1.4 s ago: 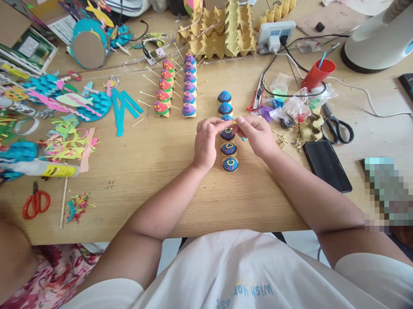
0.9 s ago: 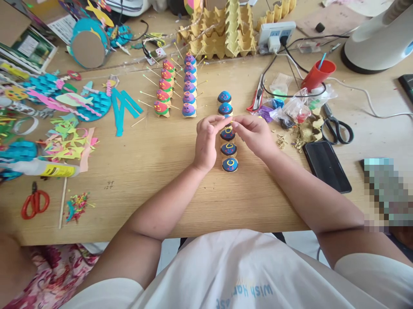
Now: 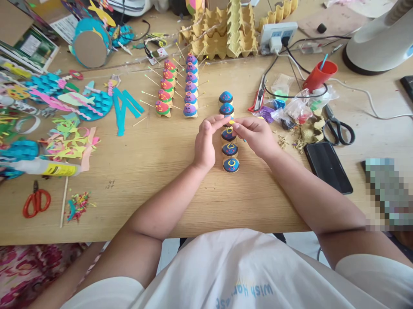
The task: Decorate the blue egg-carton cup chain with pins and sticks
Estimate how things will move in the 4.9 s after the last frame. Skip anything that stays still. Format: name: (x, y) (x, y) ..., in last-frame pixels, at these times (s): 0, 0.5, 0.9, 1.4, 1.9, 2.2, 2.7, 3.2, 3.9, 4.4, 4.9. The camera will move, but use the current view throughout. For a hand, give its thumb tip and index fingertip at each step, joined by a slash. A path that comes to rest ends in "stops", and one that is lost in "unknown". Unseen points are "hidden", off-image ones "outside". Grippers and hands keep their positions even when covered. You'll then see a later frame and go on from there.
thin yellow clay strip: (232, 123) (231, 126) hidden hidden hidden hidden (236, 130) (233, 128) (233, 127) (237, 125) (241, 124)
left hand: (202, 121)/(228, 118) (230, 128)/(231, 124) (229, 128)/(229, 126) (215, 120)/(218, 117) (218, 120)/(220, 119) (228, 127)/(231, 125) (234, 131)/(234, 130) (229, 127)/(229, 131) (217, 120)/(228, 129) (212, 120)/(223, 123) (218, 104)/(223, 108)
right hand: (230, 124)/(230, 132) (231, 126)/(235, 140) (230, 128)/(231, 137) (245, 107)/(248, 127) (241, 112)/(240, 129) (239, 117)/(239, 143) (239, 122)/(234, 145) (228, 135)/(225, 129) (235, 121)/(236, 128) (240, 119)/(241, 134) (240, 122)/(238, 125)

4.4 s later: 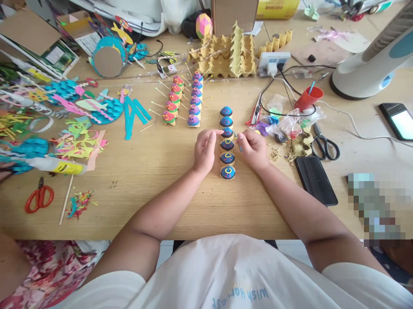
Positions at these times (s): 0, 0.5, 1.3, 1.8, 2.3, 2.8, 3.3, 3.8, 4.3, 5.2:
thin yellow clay strip: (235, 137) (238, 136) (232, 129) (232, 127) (228, 131) stops
left hand: (213, 131)/(222, 134) (219, 119)/(223, 121) (235, 132)/(233, 127) (227, 128)/(227, 130) (226, 128)/(225, 132) (224, 126)/(228, 130) (230, 132)/(230, 128) (226, 130)/(227, 132) (219, 125)/(225, 133) (231, 133)/(231, 135)
right hand: (237, 133)/(238, 145) (238, 135)/(235, 137) (233, 122)/(232, 136) (233, 126)/(228, 124) (227, 133)/(223, 128) (234, 124)/(230, 138) (234, 125)/(231, 141) (226, 133)/(225, 124) (228, 129)/(226, 134) (233, 127)/(232, 145)

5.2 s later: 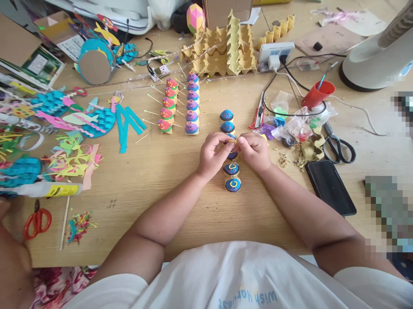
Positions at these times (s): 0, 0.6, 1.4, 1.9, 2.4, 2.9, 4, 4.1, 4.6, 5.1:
left hand: (233, 142)/(233, 143) (230, 139)/(227, 147) (234, 142)/(231, 135) (233, 140)/(231, 142) (230, 137)/(230, 148) (219, 134)/(230, 143) (228, 136)/(228, 141) (229, 136)/(228, 142) (228, 136)/(231, 134) (232, 139)/(231, 140)
right hand: (236, 137)/(235, 154) (230, 141)/(231, 144) (238, 134)/(241, 153) (242, 136)/(235, 136) (233, 138)/(238, 148) (237, 136)/(240, 154) (226, 145)/(232, 141) (230, 139)/(234, 142) (238, 133)/(239, 147) (241, 132)/(237, 150)

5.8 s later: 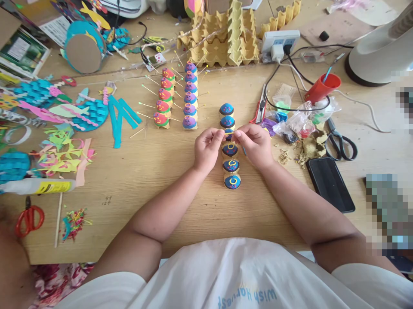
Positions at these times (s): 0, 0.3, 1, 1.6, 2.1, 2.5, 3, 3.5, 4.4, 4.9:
thin yellow clay strip: (229, 134) (234, 134) (230, 134) (233, 129) (237, 130) (235, 132) (233, 132) stops
left hand: (222, 129)/(224, 139) (231, 137)/(231, 129) (227, 130)/(227, 137) (220, 126)/(226, 127) (231, 133)/(230, 133) (225, 129)/(229, 131) (227, 130)/(230, 128) (220, 124)/(223, 124) (231, 133)/(227, 125) (230, 131)/(229, 133)
right hand: (233, 131)/(235, 139) (237, 127)/(237, 141) (232, 136)/(233, 131) (240, 124)/(241, 133) (243, 122)/(241, 134) (245, 121)/(240, 137) (239, 125)/(237, 137) (236, 128)/(235, 122) (231, 132)/(232, 133) (232, 134)/(232, 136)

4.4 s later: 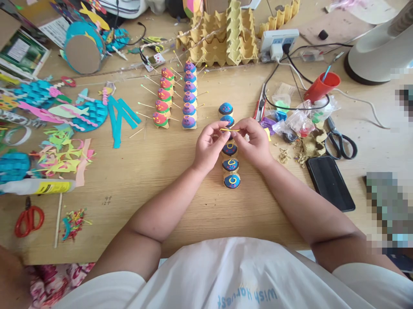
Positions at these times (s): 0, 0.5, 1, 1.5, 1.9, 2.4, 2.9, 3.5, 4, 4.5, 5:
left hand: (230, 132)/(226, 124) (229, 130)/(228, 132) (226, 127)/(227, 131) (219, 125)/(226, 129) (230, 129)/(229, 130) (225, 128)/(229, 136) (229, 132)/(229, 129) (226, 130)/(226, 133) (221, 127)/(223, 138) (228, 131)/(228, 132) (226, 129)/(224, 133)
right hand: (230, 131)/(232, 132) (231, 133)/(231, 135) (243, 120)/(246, 122) (250, 114)/(242, 113) (235, 128)/(234, 122) (228, 135)/(228, 134) (232, 129)/(234, 134) (226, 137)/(226, 132) (229, 135)/(232, 142) (234, 129)/(234, 141) (228, 137)/(229, 133)

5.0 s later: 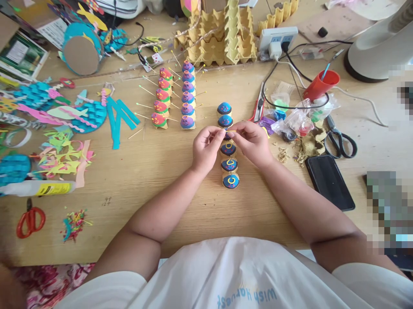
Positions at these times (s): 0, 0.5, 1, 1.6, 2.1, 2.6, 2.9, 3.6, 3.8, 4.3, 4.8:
left hand: (224, 129)/(223, 133) (225, 130)/(225, 128) (226, 131)/(226, 130) (223, 129)/(225, 126) (226, 130)/(225, 127) (226, 130)/(225, 128) (226, 128)/(225, 128) (229, 132)/(224, 129) (228, 133)/(224, 130) (226, 131)/(224, 125) (227, 132)/(226, 130)
right hand: (226, 137)/(227, 133) (229, 131)/(231, 137) (229, 133)/(228, 131) (233, 126)/(235, 131) stops

